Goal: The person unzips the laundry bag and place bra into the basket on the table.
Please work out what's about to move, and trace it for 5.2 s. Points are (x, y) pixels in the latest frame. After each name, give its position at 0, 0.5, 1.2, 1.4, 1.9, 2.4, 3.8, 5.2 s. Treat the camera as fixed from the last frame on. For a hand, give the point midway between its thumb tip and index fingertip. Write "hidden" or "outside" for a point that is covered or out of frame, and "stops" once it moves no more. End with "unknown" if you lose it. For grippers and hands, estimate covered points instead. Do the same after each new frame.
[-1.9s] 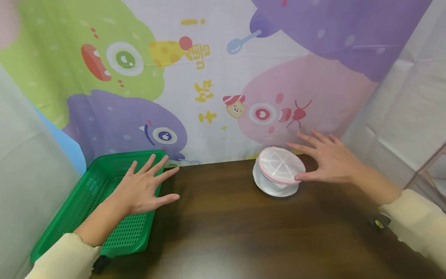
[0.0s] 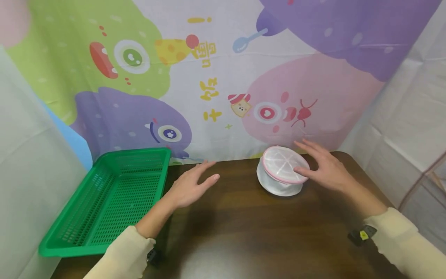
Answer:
left hand: (215, 167) (220, 164) (228, 160) (231, 159) (237, 160) (242, 162) (255, 167) (264, 180)

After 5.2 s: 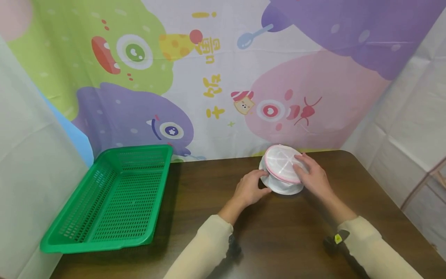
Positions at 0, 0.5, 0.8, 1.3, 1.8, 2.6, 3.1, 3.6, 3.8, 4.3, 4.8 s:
white mesh laundry bag with pink zipper: (282, 169) (283, 170) (283, 170) (281, 170) (278, 172) (277, 174) (272, 176) (268, 178) (267, 179) (262, 181) (257, 184)
left hand: (265, 179) (265, 178) (265, 177) (263, 178) (259, 180) (259, 180) (254, 182) (251, 183) (249, 184) (244, 187) (240, 190)

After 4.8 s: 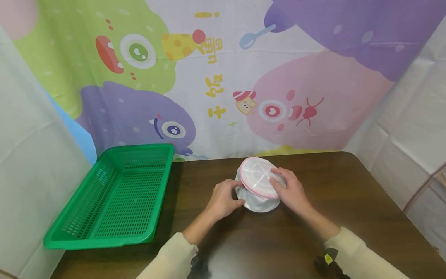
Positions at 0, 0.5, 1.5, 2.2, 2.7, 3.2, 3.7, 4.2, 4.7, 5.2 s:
white mesh laundry bag with pink zipper: (259, 184) (254, 187) (247, 191) stops
left hand: (241, 190) (237, 194) (228, 199) (230, 175) (229, 182) (230, 184) (229, 176) (229, 179) (228, 185) (228, 176)
right hand: (266, 173) (262, 176) (255, 180) stops

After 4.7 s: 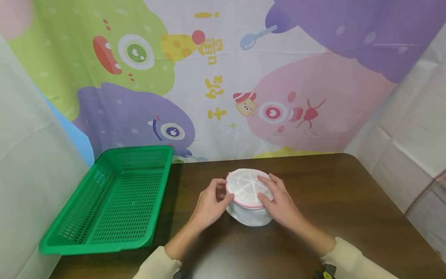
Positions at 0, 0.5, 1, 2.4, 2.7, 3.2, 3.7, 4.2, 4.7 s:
left hand: (228, 187) (227, 178) (228, 184) (229, 185) (228, 193) (227, 196) (232, 189) (232, 195) (229, 194)

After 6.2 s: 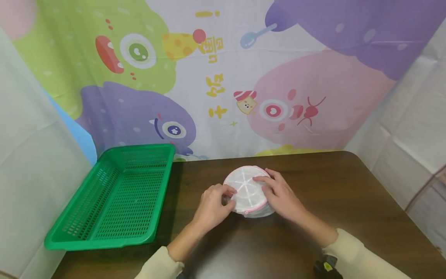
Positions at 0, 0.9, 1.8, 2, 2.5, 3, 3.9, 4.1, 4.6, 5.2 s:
left hand: (232, 195) (234, 197) (236, 198) (237, 201) (243, 199) (247, 199) (249, 206) (247, 210) stops
right hand: (255, 181) (255, 183) (260, 174) (263, 179) (266, 190) (266, 203) (262, 213) (262, 213) (261, 212) (263, 208)

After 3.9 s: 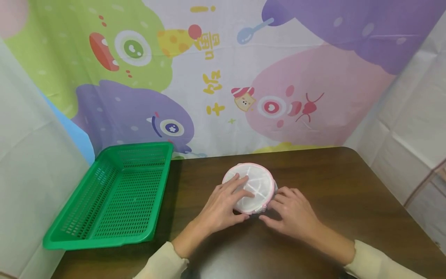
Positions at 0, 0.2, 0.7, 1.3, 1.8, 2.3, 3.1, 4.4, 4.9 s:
left hand: (248, 203) (246, 207) (246, 210) (245, 209) (242, 208) (239, 208) (242, 208) (239, 205) (242, 200)
right hand: (261, 210) (261, 210) (260, 208) (262, 205) (261, 204) (263, 205) (258, 208) (258, 206) (255, 201)

